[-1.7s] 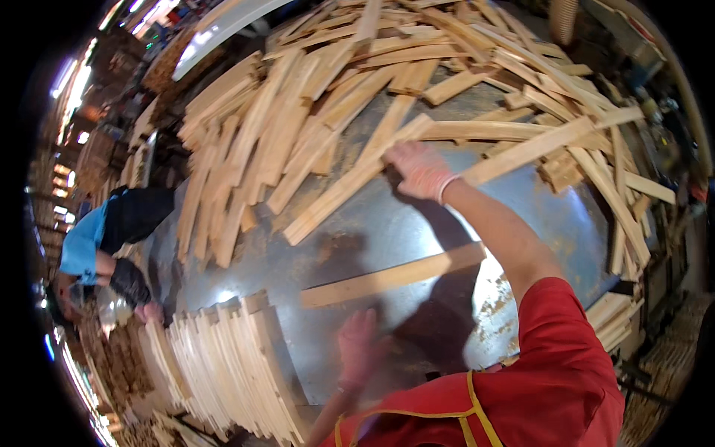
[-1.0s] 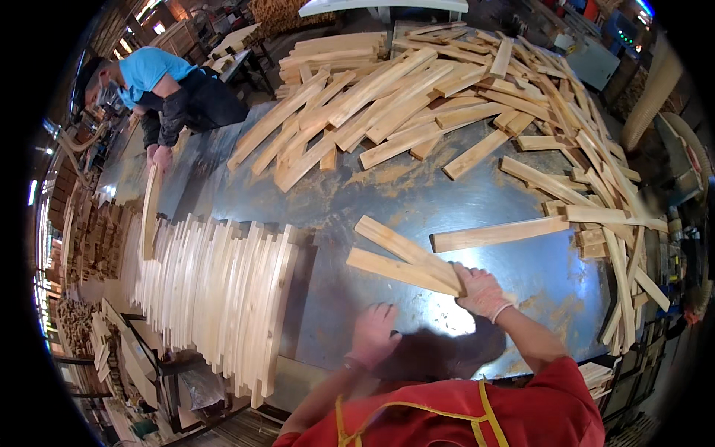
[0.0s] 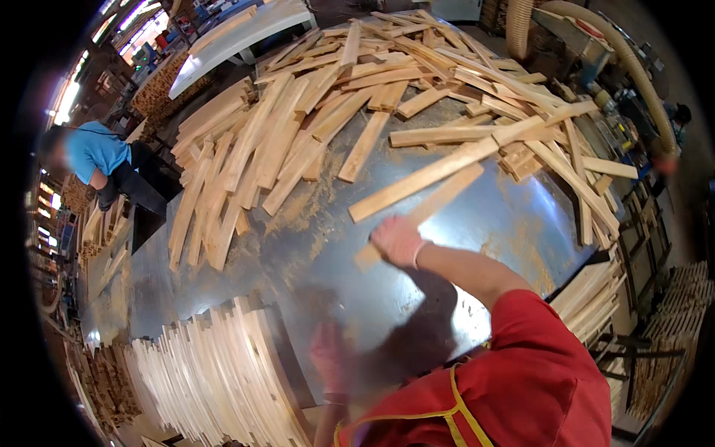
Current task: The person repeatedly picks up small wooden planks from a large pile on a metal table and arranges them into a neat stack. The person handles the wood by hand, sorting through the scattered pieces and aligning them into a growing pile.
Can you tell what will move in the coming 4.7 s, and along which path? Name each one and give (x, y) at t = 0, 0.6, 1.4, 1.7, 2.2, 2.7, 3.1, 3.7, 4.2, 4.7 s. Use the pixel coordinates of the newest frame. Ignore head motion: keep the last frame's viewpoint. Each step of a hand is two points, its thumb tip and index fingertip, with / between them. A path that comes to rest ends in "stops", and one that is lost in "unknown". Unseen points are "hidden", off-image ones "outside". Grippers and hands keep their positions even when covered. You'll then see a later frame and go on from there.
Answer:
wooden plank: (422, 212) (381, 287) (297, 330) hidden hidden hidden hidden hidden hidden hidden
wooden plank: (425, 179) (398, 218) (295, 323) hidden hidden hidden hidden hidden hidden hidden
wooden plank: (521, 130) (521, 130) (521, 130) (497, 144) (430, 222) (421, 229) (392, 222) (289, 361) hidden hidden
wooden plank: hidden (581, 177) (581, 177) (581, 177) (581, 177) (574, 163) (516, 238) (446, 314) hidden hidden
wooden plank: hidden hidden (574, 178) (574, 178) (574, 178) (574, 178) (574, 178) (574, 178) (473, 276) (388, 286)
left hand: (352, 346)/(332, 325) (378, 312)/(364, 297) (311, 367)/(290, 354) (310, 359)/(287, 343) (387, 298)/(369, 271) (387, 305)/(372, 275) (380, 286)/(357, 265) (312, 383)/(290, 368) (381, 355)/(362, 332) (396, 290)/(370, 289)
right hand: (388, 248)/(383, 241) (397, 227)/(400, 215) (363, 310)/(366, 312) (468, 161)/(468, 165) (506, 178)/(518, 169) (567, 178)/(578, 180) (507, 228)/(525, 226) (444, 326)/(441, 296) (475, 295)/(470, 261) (439, 188)/(450, 163)

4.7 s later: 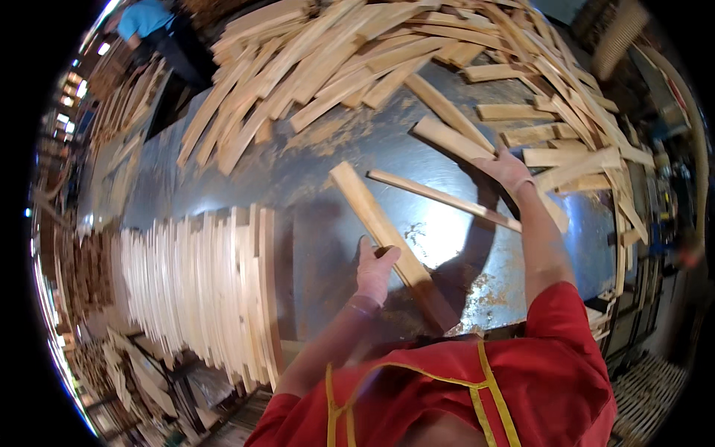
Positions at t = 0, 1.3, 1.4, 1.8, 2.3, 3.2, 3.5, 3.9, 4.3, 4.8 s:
wooden plank: (444, 199) (399, 229) (402, 228) (338, 260) (329, 267) hidden hidden hidden hidden hidden
wooden plank: (486, 163) (399, 222) (400, 223) (381, 245) (395, 230) (280, 292) (265, 297) hidden hidden hidden
wooden plank: (449, 112) (397, 232) (399, 227) (405, 247) (402, 226) (356, 243) (337, 266) (293, 322) hidden hidden
long wooden plank: hidden (298, 253) (301, 259) (244, 281) (186, 292) (187, 302) stops
bundle of wooden planks: hidden hidden hidden hidden hidden hidden hidden (252, 325) (275, 318) (280, 314)
left hand: (398, 251)/(373, 240) (298, 329)/(291, 312) (301, 333)/(296, 313) (251, 327)/(232, 303) (203, 325)/(190, 322) (311, 342)/(304, 327) (297, 342)/(284, 332) (252, 374)/(258, 373) (267, 326)/(266, 327) (279, 288)/(253, 273)
right hand: (476, 165)/(495, 145) (411, 257)/(432, 223) (414, 254)/(431, 221) (315, 282)/(338, 258) (420, 259)/(438, 219) (388, 265)/(391, 227) (343, 260)/(353, 226) (316, 297)/(314, 267) (315, 262)/(323, 237) (320, 265)/(325, 238)

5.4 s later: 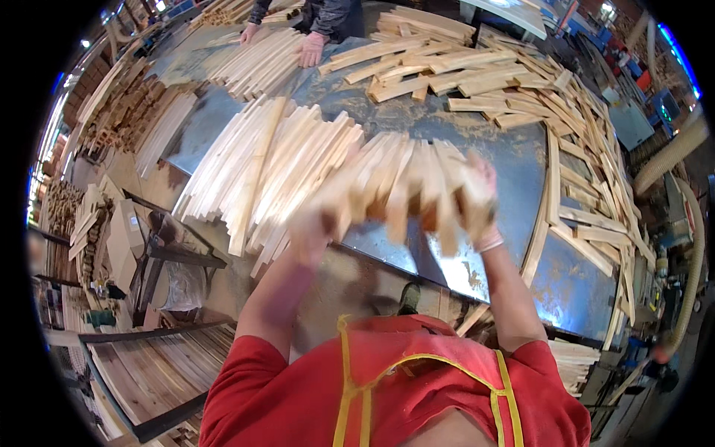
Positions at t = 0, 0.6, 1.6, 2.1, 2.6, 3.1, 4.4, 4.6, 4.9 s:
bundle of wooden planks: (400, 184) (390, 215) (331, 186) (267, 161) (275, 171) stops
wooden plank: hidden (519, 159) (519, 159) (519, 159) (470, 166) (410, 182) hidden hidden hidden
wooden plank: (536, 240) (536, 240) (536, 240) (536, 240) (536, 240) (477, 182) hidden hidden hidden
wooden plank: hidden hidden hidden hidden hidden hidden (494, 218) (440, 190) (421, 177)
wooden plank: hidden hidden hidden hidden hidden hidden (482, 161) (488, 142) (460, 177)
left hand: (365, 196)/(362, 172) (341, 231)/(343, 225) (370, 243)/(376, 226) (283, 199)/(285, 185) (393, 220)/(393, 192) (397, 199)/(406, 197) (446, 230)/(451, 207) (400, 222)/(398, 215) (403, 222)/(402, 226)
right hand: (455, 176)/(466, 157) (429, 242)/(437, 230) (368, 191)/(380, 198) (342, 150)/(351, 137) (441, 209)/(454, 201) (462, 209)/(455, 200) (523, 191)/(527, 177) (518, 185)/(518, 185) (452, 216)/(453, 225)

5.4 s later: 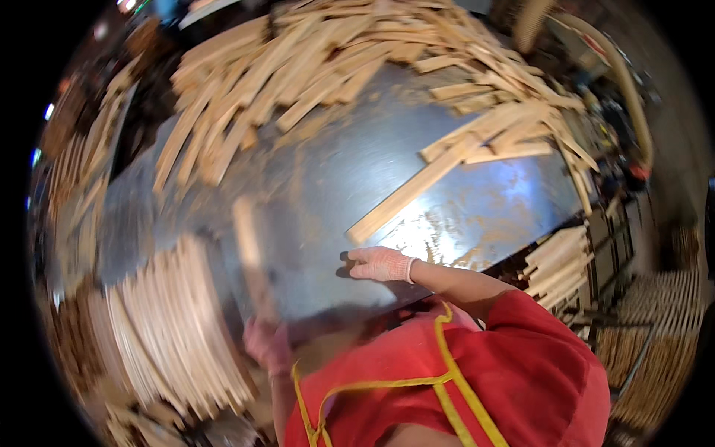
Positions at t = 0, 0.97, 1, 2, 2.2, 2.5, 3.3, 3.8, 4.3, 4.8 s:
wooden plank: (413, 188) (415, 130) (418, 120) hidden hidden hidden hidden hidden hidden hidden
wooden plank: hidden (522, 133) (523, 133) (327, 210) (318, 241) (291, 284) (233, 295) hidden hidden hidden
wooden plank: hidden (353, 152) (353, 152) (353, 152) (353, 152) (353, 152) (340, 169) (347, 213) hidden hidden
wooden plank: hidden (496, 164) (496, 164) (376, 211) (357, 212) (357, 212) (357, 212) (361, 206) (302, 251) (284, 250)
wooden plank: hidden hidden hidden (496, 175) (496, 175) (496, 175) (493, 174) (407, 193) (318, 248) (284, 247)
left hand: (278, 327)/(266, 321) (345, 208)/(345, 194) (354, 197)/(354, 183) (338, 292)/(331, 276) (329, 314)/(316, 302) (308, 312)/(310, 295) (308, 250)/(288, 227) (362, 294)/(340, 266) (325, 312)/(316, 302) (292, 303)/(269, 293)
right hand: (355, 274)/(352, 262) (521, 127)/(527, 135) (521, 129)/(526, 135) (373, 227)/(373, 215) (336, 286)/(331, 273) (323, 286)/(316, 278) (497, 181)/(487, 166) (409, 169)/(407, 178) (321, 255)/(319, 259) (301, 279)/(294, 274)

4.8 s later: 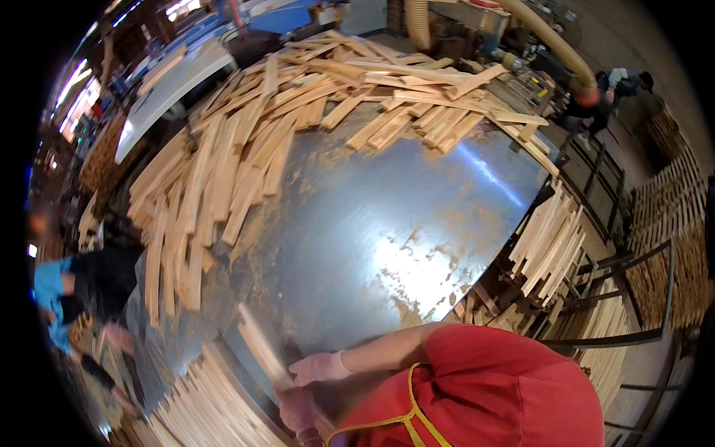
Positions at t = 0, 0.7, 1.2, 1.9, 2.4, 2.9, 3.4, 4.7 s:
bunch of wooden planks: hidden (416, 80) (416, 80) (425, 89) (405, 145) (402, 191) (320, 319) hidden
pair of wooden planks: (523, 121) (523, 121) (509, 125) (502, 123) (481, 116) (461, 139) (362, 248) hidden
left hand: (302, 393)/(280, 391) (273, 338)/(251, 328) (376, 95)/(367, 81) (421, 86)/(408, 86) (379, 161)/(364, 151) (393, 207)/(372, 200) (311, 334)/(283, 327) (295, 411)/(269, 410)
right hand: (296, 374)/(289, 371) (516, 164)/(518, 169) (520, 121)/(535, 127) (507, 130)/(521, 127) (485, 140)/(494, 131) (449, 174)/(452, 165) (377, 251)/(378, 216) (321, 281)/(299, 252)

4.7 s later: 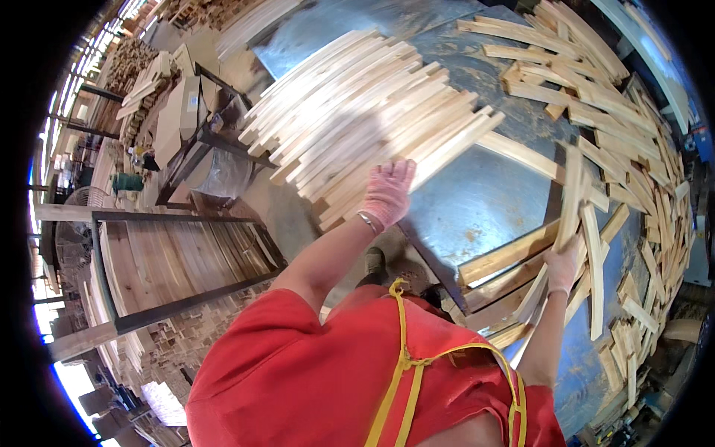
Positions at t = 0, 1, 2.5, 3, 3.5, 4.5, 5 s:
wooden plank: (562, 229) (456, 173) hidden hidden hidden hidden hidden
wooden plank: (508, 253) (508, 253) (531, 258) (569, 357) (501, 422) hidden hidden
wooden plank: hidden hidden (547, 296) (547, 296) (547, 300) (461, 207) hidden
wooden plank: (594, 268) (594, 268) (594, 268) (594, 268) (594, 268) (594, 268) (566, 275)
left hand: (407, 193)/(409, 162) (400, 219)/(418, 204) (244, 39)/(245, 32) (667, 321)/(675, 295) (539, 324)/(551, 308) (441, 231)/(458, 213) (450, 276)/(472, 259)
right hand: (549, 251)/(574, 232) (546, 178)/(547, 158) (468, 282)/(487, 268) (489, 407)/(509, 385) (492, 428)/(486, 427) (508, 330)/(532, 320) (571, 289)/(579, 279)

